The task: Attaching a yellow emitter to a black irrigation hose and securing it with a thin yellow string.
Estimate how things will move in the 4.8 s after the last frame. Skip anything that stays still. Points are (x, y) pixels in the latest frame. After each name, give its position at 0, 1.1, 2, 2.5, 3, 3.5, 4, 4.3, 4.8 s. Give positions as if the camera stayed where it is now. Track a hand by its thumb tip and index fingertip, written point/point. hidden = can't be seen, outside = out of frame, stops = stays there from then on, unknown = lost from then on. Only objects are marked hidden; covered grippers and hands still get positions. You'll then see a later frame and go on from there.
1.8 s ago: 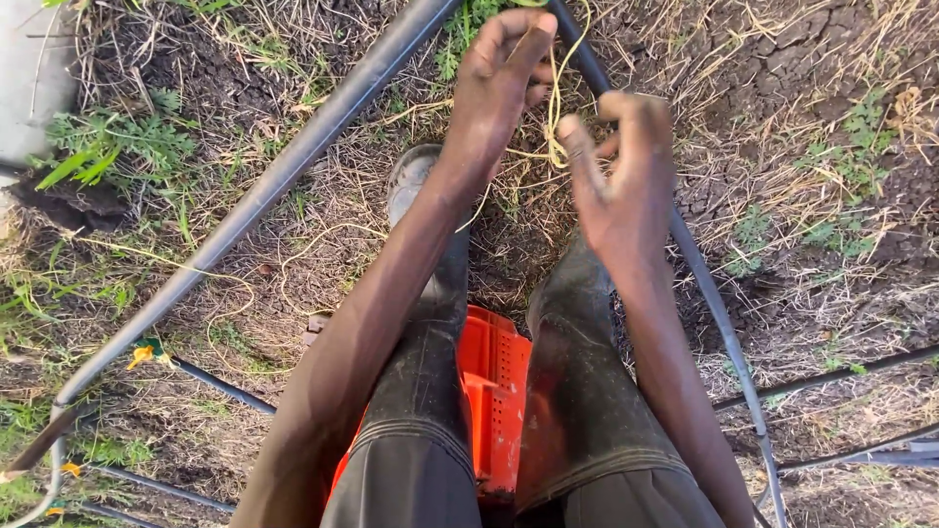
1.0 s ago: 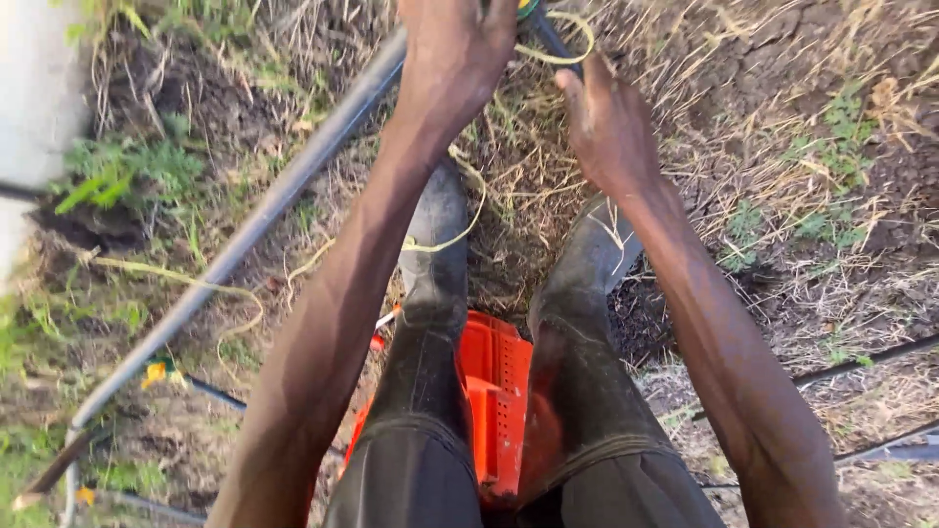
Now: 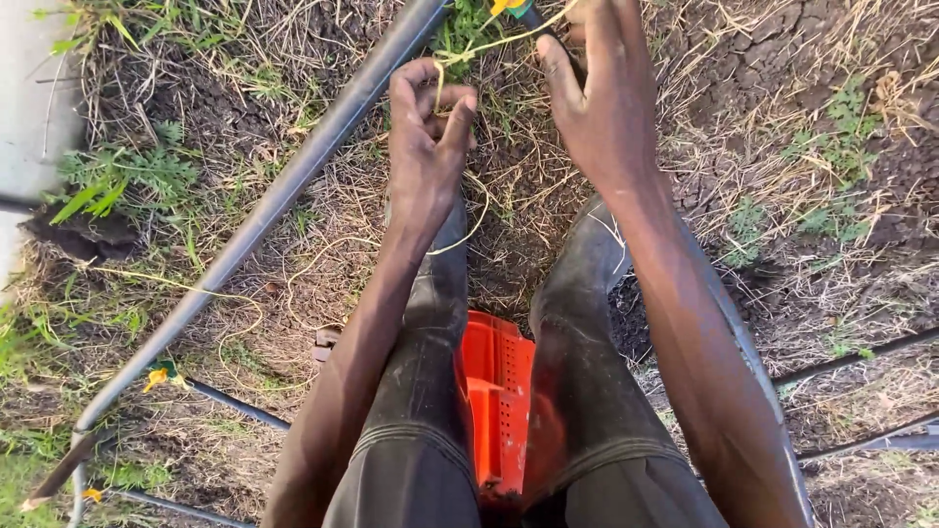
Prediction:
thin yellow string: (481, 191) (461, 138) (445, 159) (469, 216) (481, 201) (533, 44) (530, 40) (522, 100) (536, 48)
thin black irrigation hose: (719, 301) (707, 263) stops
left hand: (471, 92)/(442, 72) (449, 165)/(448, 202) (379, 264)/(378, 306) (401, 197)/(359, 129) (479, 129)/(524, 78) (537, 47)/(539, 67) (532, 35)/(545, 54) (535, 32)/(550, 49) (512, 44)/(527, 45)
right hand: (546, 39)/(565, 26) (481, 106)/(460, 112) (524, 48)/(508, 50) (520, 76)/(501, 91) (525, 88)/(509, 76) (507, 94)/(499, 131) (504, 109)/(499, 127) (511, 96)/(504, 128) (537, 83)/(523, 110)

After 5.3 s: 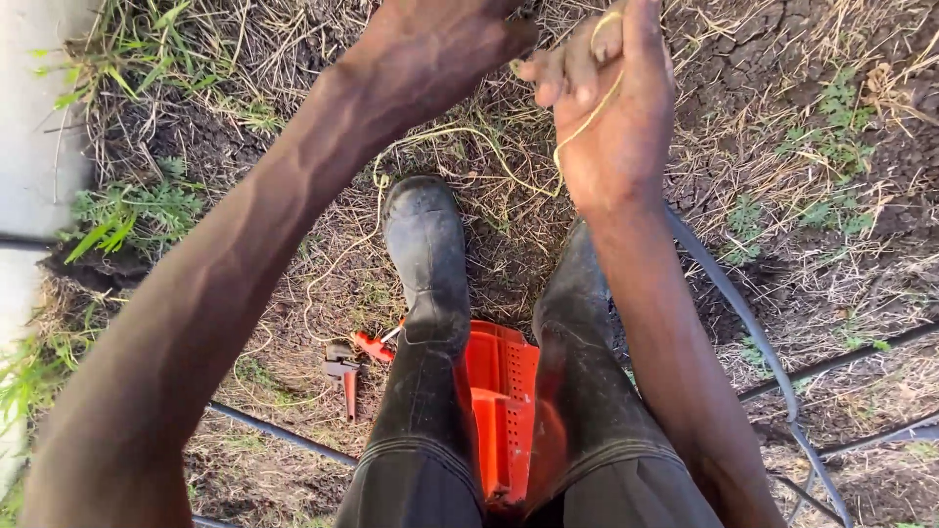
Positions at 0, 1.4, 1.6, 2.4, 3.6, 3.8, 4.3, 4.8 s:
thin yellow string: (559, 161) (591, 154) (588, 135) (490, 68) (491, 89) (490, 82) (521, 102) (555, 79)
thin black irrigation hose: (719, 279) (719, 279) (719, 279) (688, 255) (660, 273) (659, 268) (691, 302) (717, 281)
yellow and green emitter valve: hidden outside (487, 5) (491, 3) (495, 23) (498, 19) stops
left hand: (471, 31)/(494, 33) (485, 49)/(547, 14) (491, 78)/(477, 54) (538, 31)/outside (536, 25)/(550, 16) (546, 9)/(562, 50) outside/(557, 67) (558, 53)/(561, 55)
right hand: (645, 3)/(598, 68) outside/(664, 19) outside (435, 107)/(453, 165) (436, 127)/(468, 193) (457, 121)/(481, 188) (596, 68)/(573, 129) (576, 58)/(591, 50)

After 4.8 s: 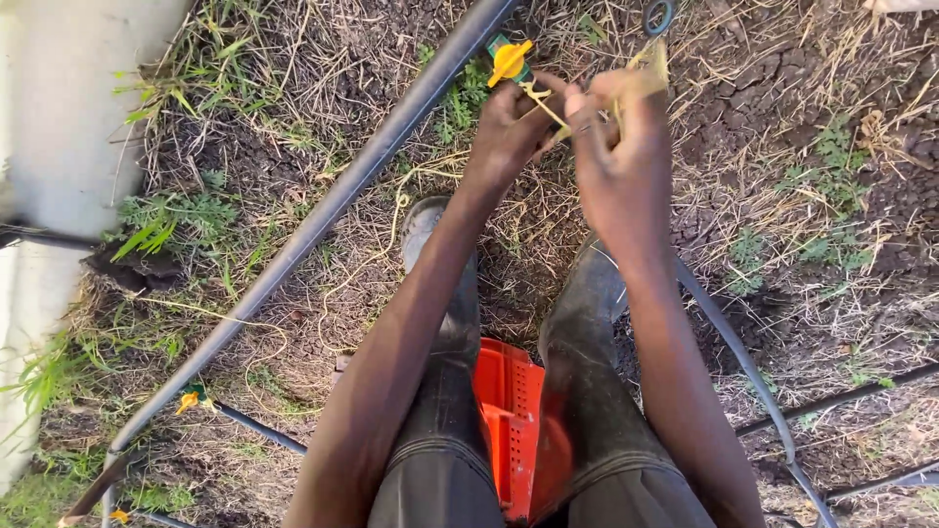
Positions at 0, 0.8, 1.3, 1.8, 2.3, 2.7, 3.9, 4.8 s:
thin yellow string: (558, 117) (559, 132) (564, 136) (562, 137) (543, 115) (542, 115) (528, 104) (521, 138)
thin black irrigation hose: (701, 301) (693, 292) (694, 292) (688, 290) (554, 112) (581, 154) (548, 104) (670, 269)
left hand: (563, 94)/(565, 96) (529, 89)/(535, 80) (530, 92)/(536, 73) (517, 88)/(529, 89) (537, 104)/(536, 90) (537, 97)/(544, 95) (512, 45)/outside (522, 112)/(526, 110)
right hand: (576, 101)/(589, 94) (567, 70)/(563, 100) (573, 79)/(575, 114) (568, 74)/(571, 108) (535, 35)/(575, 76) (533, 33)/(569, 78) (535, 101)/(535, 102) (508, 180)/(509, 170)

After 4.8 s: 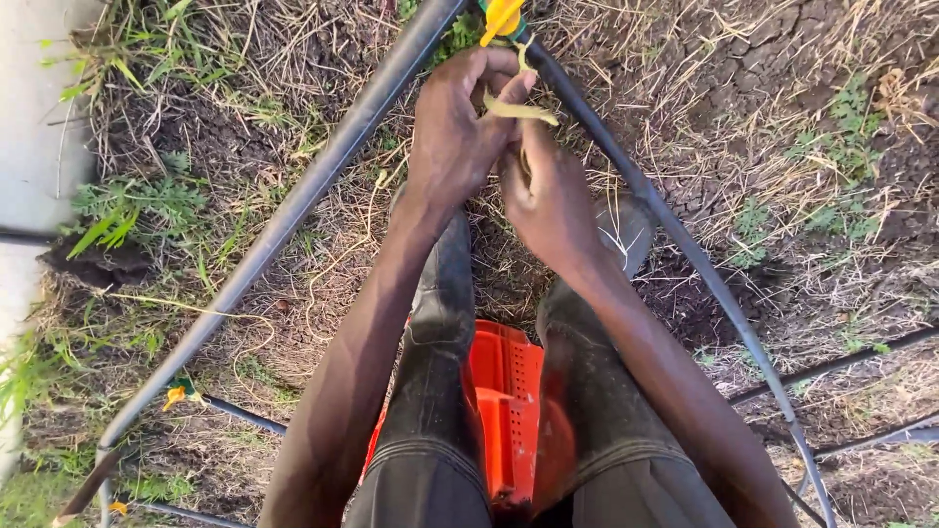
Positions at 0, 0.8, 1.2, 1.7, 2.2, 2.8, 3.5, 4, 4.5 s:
thin yellow string: (521, 109) (536, 71) (528, 81) (539, 80) (529, 142) (517, 112) (502, 107) (509, 70) (513, 64)
left hand: (523, 78)/(526, 76) (502, 63)/(515, 70) (501, 60)/(509, 80) (515, 62)/(506, 84) (512, 70)/(497, 45) (501, 85)/(504, 68) (478, 117)/(475, 99) (507, 75)/(514, 75) (505, 76)/(508, 76)
right hand: (506, 156)/(507, 145) (526, 122)/(520, 148) (508, 128)/(502, 118) (494, 149)/(496, 131) (513, 253)/(526, 240) (521, 70)/(532, 74) (514, 72)/(529, 72) (510, 74)/(529, 73) (523, 68)/(550, 81)

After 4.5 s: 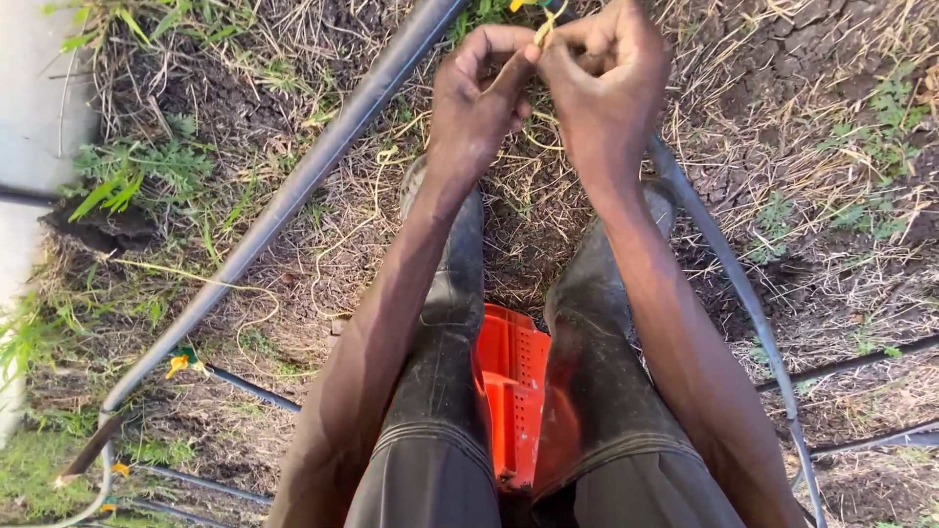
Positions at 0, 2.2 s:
thin yellow string: (543, 37) (617, 97)
right hand: (553, 42)/(582, 57) (591, 152)/(600, 118)

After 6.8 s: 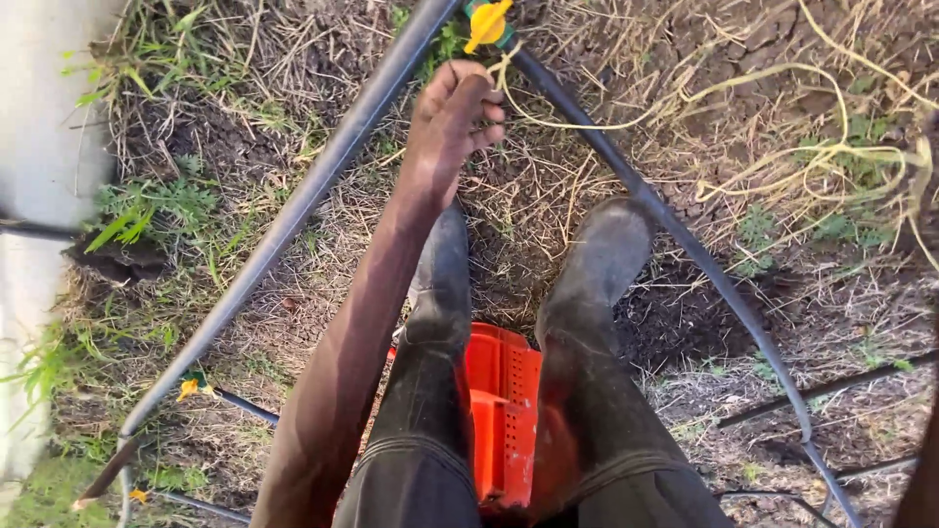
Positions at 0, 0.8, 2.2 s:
thin yellow string: (690, 100) (661, 116) (688, 100)
thin black irrigation hose: (701, 261) (701, 261) (720, 280)
left hand: (482, 78)/(486, 91) (489, 70)/(503, 73) (477, 51)/(480, 5)
right hand: (880, 182)/(862, 183) (495, 133)/(489, 115) (508, 76)/(524, 61)

